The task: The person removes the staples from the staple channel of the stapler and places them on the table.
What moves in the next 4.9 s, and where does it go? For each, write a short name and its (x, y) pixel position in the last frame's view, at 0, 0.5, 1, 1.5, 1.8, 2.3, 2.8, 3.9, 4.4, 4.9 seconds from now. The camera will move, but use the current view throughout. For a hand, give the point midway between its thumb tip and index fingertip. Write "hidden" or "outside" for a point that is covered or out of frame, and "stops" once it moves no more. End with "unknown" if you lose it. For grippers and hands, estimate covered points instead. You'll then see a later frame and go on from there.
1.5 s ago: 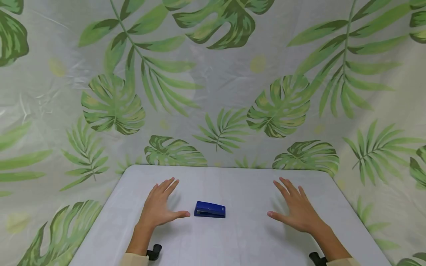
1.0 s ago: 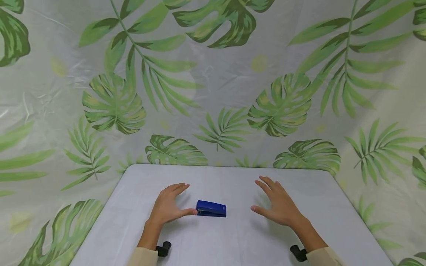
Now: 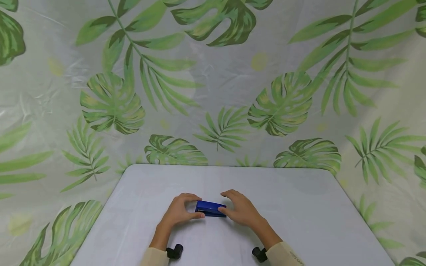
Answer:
right hand: (222, 200) (213, 204) (205, 205) (206, 203) (212, 197) (228, 196) (237, 196) (249, 204) (244, 200) (229, 201)

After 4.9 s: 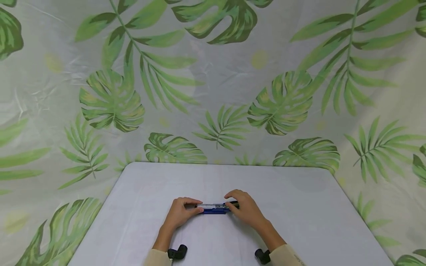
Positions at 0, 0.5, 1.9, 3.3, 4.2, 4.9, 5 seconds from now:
silver strip of staples: (211, 206) (211, 206) (210, 206) (211, 205) (224, 197) (241, 194) (243, 194)
right hand: (228, 200) (219, 207) (216, 207) (215, 204) (228, 198) (244, 195) (247, 195)

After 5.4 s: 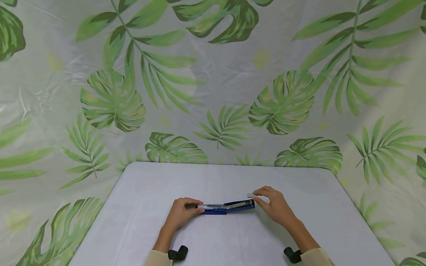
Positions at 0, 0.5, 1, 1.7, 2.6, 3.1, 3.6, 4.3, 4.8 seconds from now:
blue stapler: (219, 210) (219, 210) (219, 210) (219, 209) (219, 209) (219, 210) (219, 211) (213, 212) (209, 212)
silver strip of staples: (252, 195) (258, 198) (262, 204) (262, 209) stops
right hand: (255, 196) (262, 198) (264, 202) (266, 207) (267, 207) (257, 194) (236, 196) (215, 203) (213, 207)

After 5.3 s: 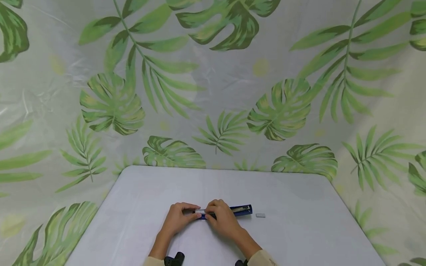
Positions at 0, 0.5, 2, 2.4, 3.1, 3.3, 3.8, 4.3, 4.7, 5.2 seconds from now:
blue stapler: (203, 216) (208, 213) (209, 216) (214, 216) stops
silver strip of staples: (200, 211) (200, 210) (205, 206) (213, 204) (235, 199) (241, 198) (254, 198) (266, 199) (272, 202) (275, 208)
right hand: (208, 213) (206, 211) (211, 205) (218, 203) (240, 199) (246, 198) (258, 197) (271, 198) (277, 202) (280, 207)

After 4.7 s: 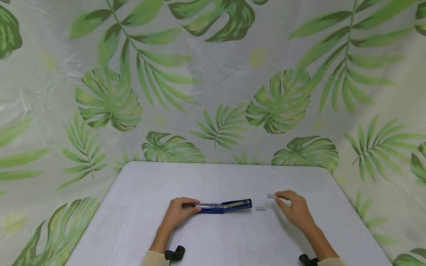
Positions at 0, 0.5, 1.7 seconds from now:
silver strip of staples: (272, 196) (274, 201) (272, 208)
right hand: (277, 196) (279, 200) (277, 208)

